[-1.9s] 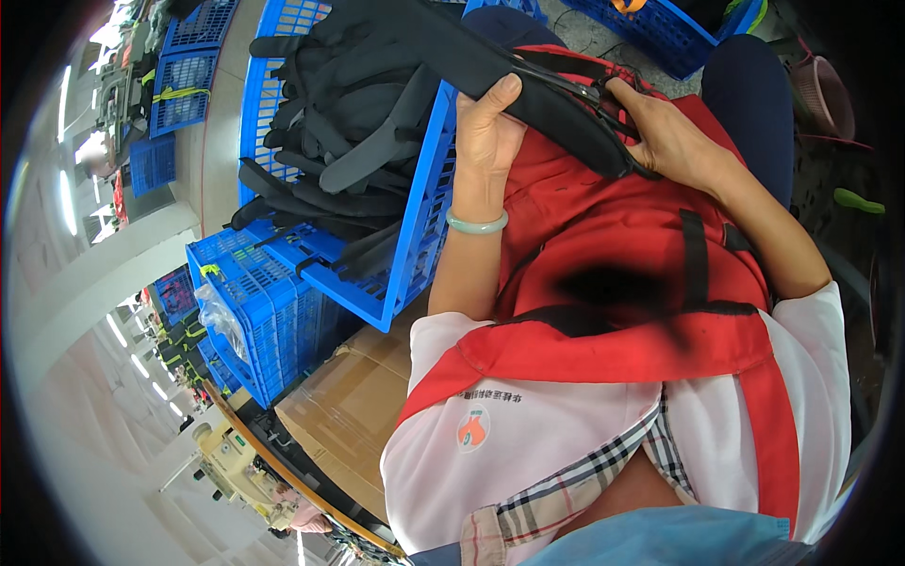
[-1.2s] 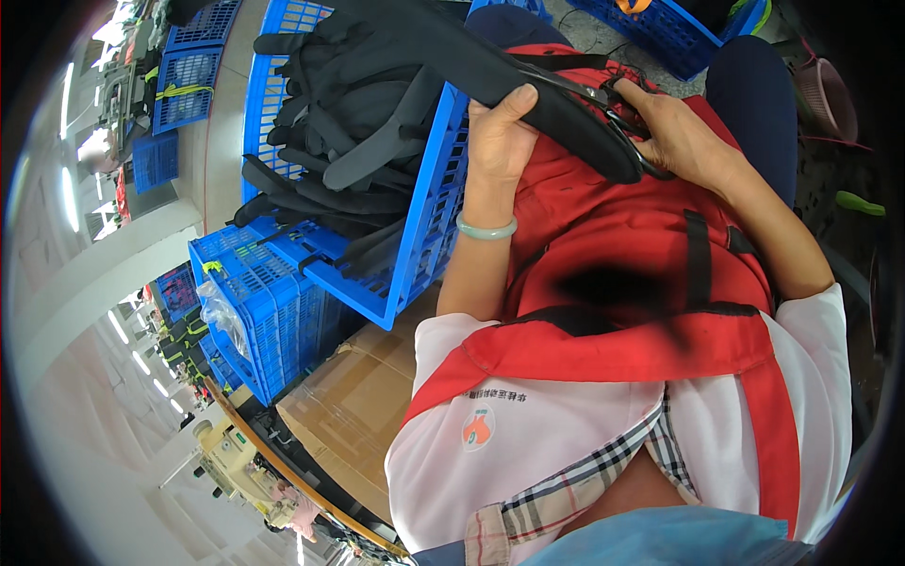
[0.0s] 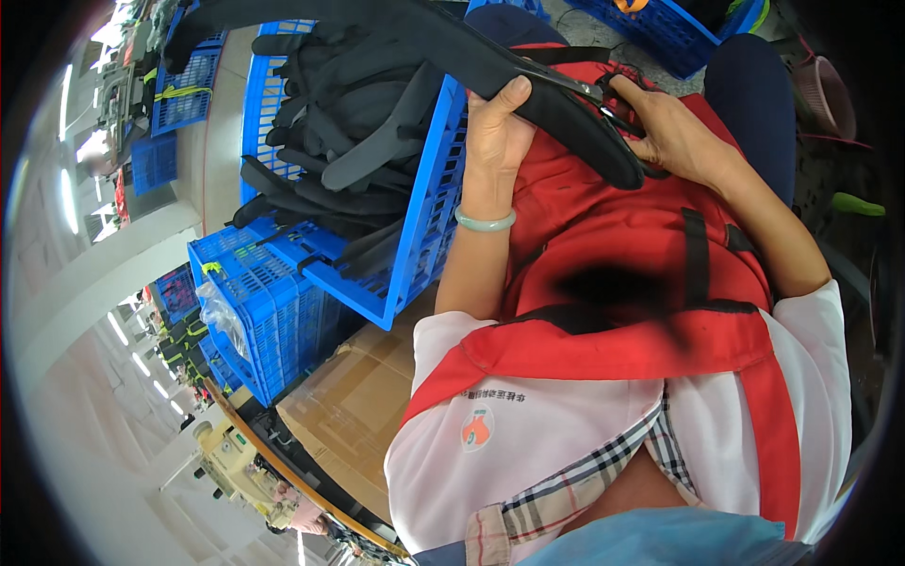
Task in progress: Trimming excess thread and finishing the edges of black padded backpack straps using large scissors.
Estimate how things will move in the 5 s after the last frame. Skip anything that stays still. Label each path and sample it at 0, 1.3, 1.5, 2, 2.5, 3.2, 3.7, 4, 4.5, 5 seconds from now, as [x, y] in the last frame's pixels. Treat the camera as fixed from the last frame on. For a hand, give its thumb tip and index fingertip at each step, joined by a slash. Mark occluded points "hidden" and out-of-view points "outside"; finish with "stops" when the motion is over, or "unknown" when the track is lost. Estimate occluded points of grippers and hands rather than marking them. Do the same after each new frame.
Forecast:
large black-handled scissors: [595, 93] [599, 90] [602, 90] [591, 93] [594, 91] [590, 94] [591, 97] [604, 100] [592, 101] [616, 102]
black padded backpack strap: [413, 28] [443, 44] [437, 46] [439, 54] [446, 59] [471, 68] [474, 73] [477, 74] [488, 78] [487, 85]
left hand: [528, 85]/[511, 57] [489, 78]/[483, 62] [510, 87]/[494, 69] [522, 98]/[503, 71] [498, 81]/[483, 58] [527, 92]/[509, 67] [515, 91]/[497, 64] [520, 89]/[501, 63] [521, 92]/[499, 66] [509, 89]/[489, 67]
right hand: [618, 141]/[611, 86] [613, 125]/[615, 92] [621, 127]/[621, 94] [607, 127]/[608, 99] [610, 122]/[610, 92] [615, 132]/[603, 88] [608, 135]/[603, 102] [628, 146]/[618, 101] [620, 135]/[606, 105] [647, 154]/[631, 105]

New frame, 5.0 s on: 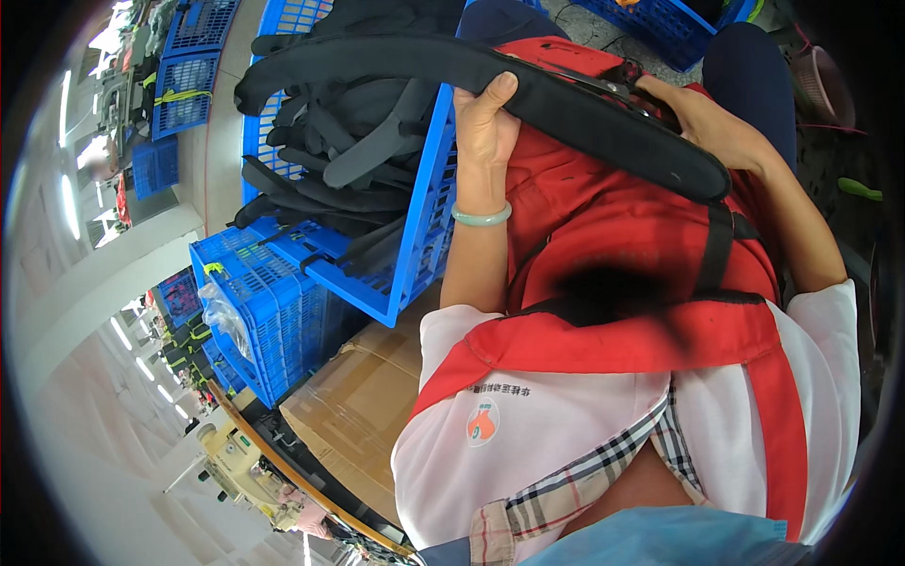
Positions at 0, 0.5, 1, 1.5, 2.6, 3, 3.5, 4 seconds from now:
large black-handled scissors: [618, 91] [607, 98] [598, 93] [586, 88] [579, 83] [576, 75] [563, 70] [554, 59]
left hand: [511, 78]/[490, 57] [524, 87]/[504, 62] [529, 87]/[507, 64] [525, 83]/[506, 59] [514, 73]/[496, 53] [509, 70]/[492, 47] [505, 64]/[491, 44] [488, 55]/[477, 38]
right hand: [650, 141]/[633, 94] [634, 148]/[620, 108] [630, 131]/[623, 107] [619, 118]/[606, 91] [598, 114]/[594, 89] [587, 112]/[589, 88] [577, 105]/[580, 76] [564, 89]/[570, 69]

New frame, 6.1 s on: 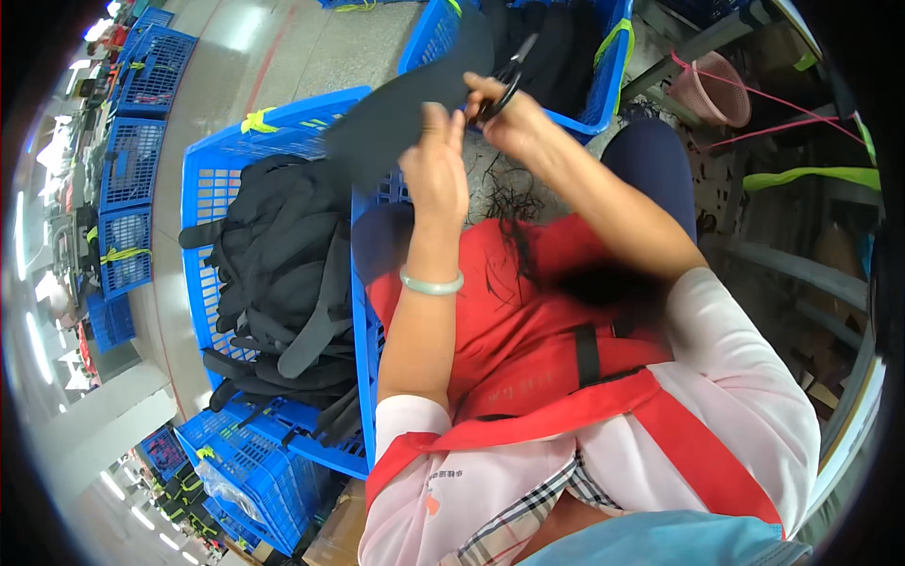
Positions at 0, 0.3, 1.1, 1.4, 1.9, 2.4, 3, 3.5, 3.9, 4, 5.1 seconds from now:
large black-handled scissors: [509, 75] [553, 7] [477, 102] [436, 116] [501, 238] [582, 93] [457, 235] [451, 266] [452, 273] [447, 278] [446, 258]
black padded backpack strap: [424, 92] [501, 20] hidden hidden hidden hidden hidden hidden hidden hidden hidden
black padded backpack strap: [335, 286] [335, 286] [334, 295] [284, 299] [373, 297] [405, 326] [377, 263] [353, 305] [360, 297] [355, 295] [351, 276]
left hand: [425, 109]/[429, 90] [554, 172]/[558, 155] [336, 321]/[320, 298] [294, 341]/[279, 327] [358, 358]/[347, 343] [381, 372]/[373, 357] [352, 347]/[355, 343] [359, 321]/[339, 296] [378, 310]/[355, 294] [367, 312]/[344, 295] [379, 298]/[364, 280]
right hand: [470, 72]/[473, 82] [526, 3]/[532, 7] [486, 125]/[488, 120] [443, 154]/[426, 126] [485, 263]/[494, 253] [547, 120]/[543, 124] [459, 287]/[470, 264] [477, 332]/[470, 273] [472, 330]/[480, 276] [464, 332]/[473, 280] [460, 317]/[470, 267]

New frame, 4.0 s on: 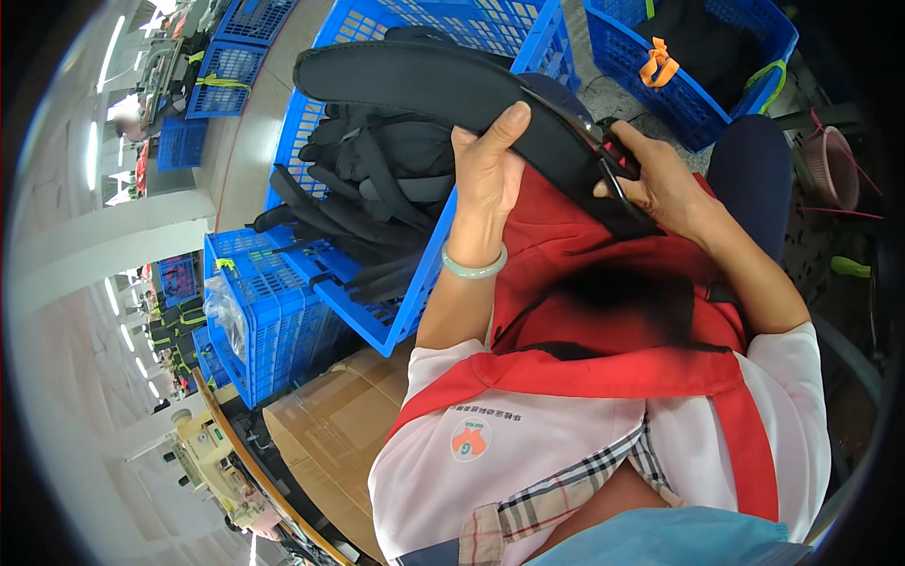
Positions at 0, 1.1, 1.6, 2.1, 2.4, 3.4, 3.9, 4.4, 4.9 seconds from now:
large black-handled scissors: [594, 136] [604, 114] [678, 13] [620, 78] [630, 160] [615, 167] [625, 167] [636, 173] [657, 184]
black padded backpack strap: [506, 108] [516, 85] [502, 23] [554, 271] [524, 287] [517, 293] [521, 296] [518, 299] [520, 303]
left hand: [524, 110]/[507, 89] [549, 95]/[540, 77] [551, 95]/[544, 68] [597, 175]/[589, 156] [557, 146]/[558, 139] [553, 140]/[553, 133] [571, 143]/[570, 138] [584, 157]/[583, 149] [606, 184]/[608, 173]
right hand: [592, 190]/[613, 154] [598, 168]/[617, 138] [640, 67]/[647, 65] [593, 123]/[599, 132] [623, 219]/[642, 178] [610, 222]/[634, 200] [620, 221]/[643, 199] [639, 233]/[661, 219] [661, 246]/[671, 217]

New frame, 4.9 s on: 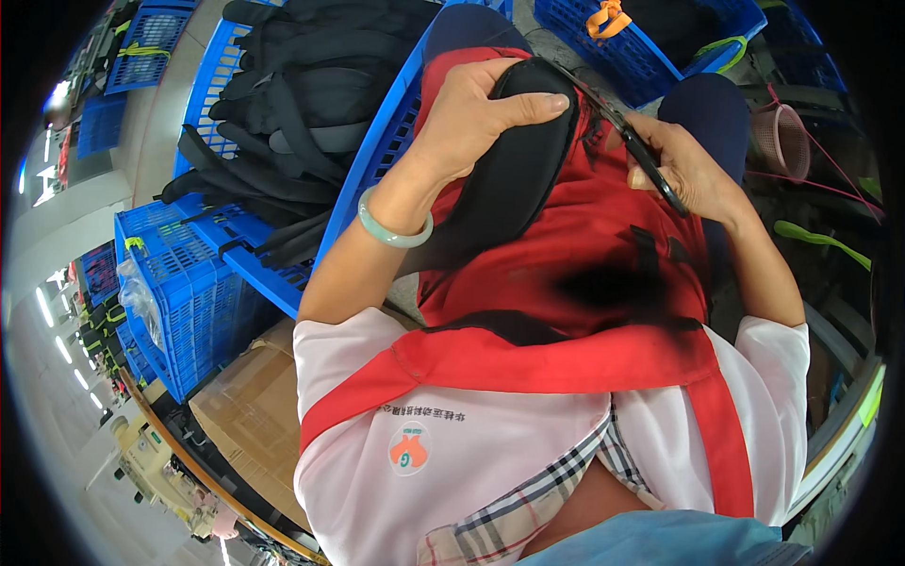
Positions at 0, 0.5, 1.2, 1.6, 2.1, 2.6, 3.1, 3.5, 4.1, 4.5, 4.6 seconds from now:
large black-handled scissors: [612, 116] [643, 125] [662, 118] [668, 108] [661, 92] [727, 8] [574, 96] [578, 131] [571, 130] [560, 133] [562, 133]
black padded backpack strap: [455, 241] [467, 237] [474, 235] [478, 233] [475, 232] [464, 83] [401, 3] outside outside [403, 13] [414, 13]
left hand: [557, 106]/[558, 96] [583, 128]/[585, 114] [611, 147]/[612, 128] [618, 155]/[626, 129] [612, 145]/[616, 124] [575, 282]/[583, 260] [494, 91]/[486, 61] [502, 105]/[494, 66] [509, 111]/[503, 75] [483, 100]/[472, 69] [498, 108]/[485, 76]
right hand: [619, 179]/[624, 154] [647, 189]/[670, 157] [674, 172]/[691, 119] [685, 164]/[692, 99] [678, 140]/[684, 98] [664, 44]/[632, 20] [574, 166]/[581, 133] [583, 215]/[591, 148] [574, 187]/[593, 162] [567, 191]/[583, 160] [561, 203]/[578, 145]

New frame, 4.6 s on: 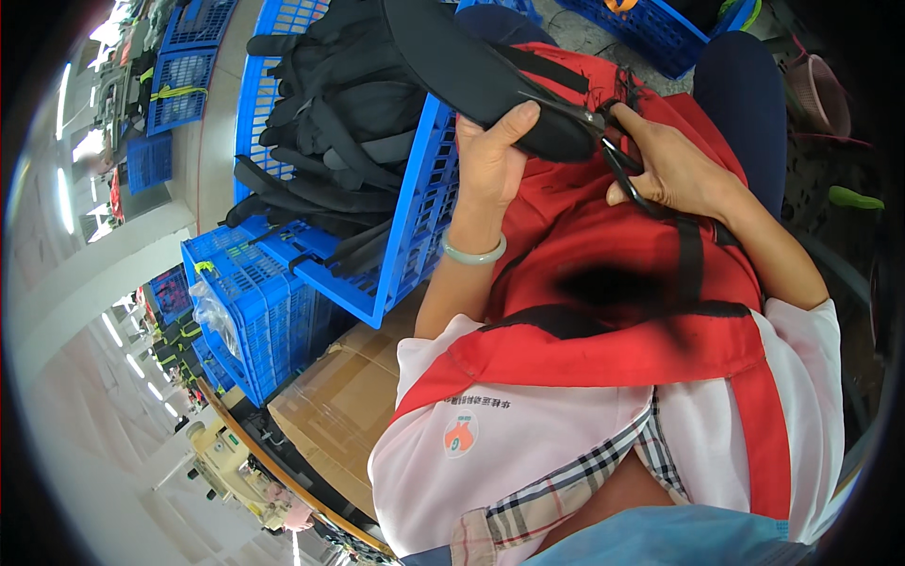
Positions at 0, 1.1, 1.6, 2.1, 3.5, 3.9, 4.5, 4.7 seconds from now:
large black-handled scissors: [595, 122] [580, 113] [585, 102] [581, 104] [592, 105] stops
black padded backpack strap: [421, 31] [409, 33] [441, 24] [432, 30] [441, 41] [450, 41] [448, 37] [457, 36]
left hand: [525, 108]/[507, 78] [524, 106]/[507, 82] [508, 85]/[497, 60] [527, 99]/[509, 70] [528, 99]/[507, 67] [537, 102]/[518, 71] [516, 85]/[499, 60] [526, 88]/[509, 62]
right hand: [604, 194]/[615, 132] [591, 162]/[595, 114] [597, 140]/[603, 110] [599, 154]/[601, 110] [607, 150]/[605, 98] [605, 143]/[605, 111] [617, 156]/[614, 103] [608, 154]/[610, 103]

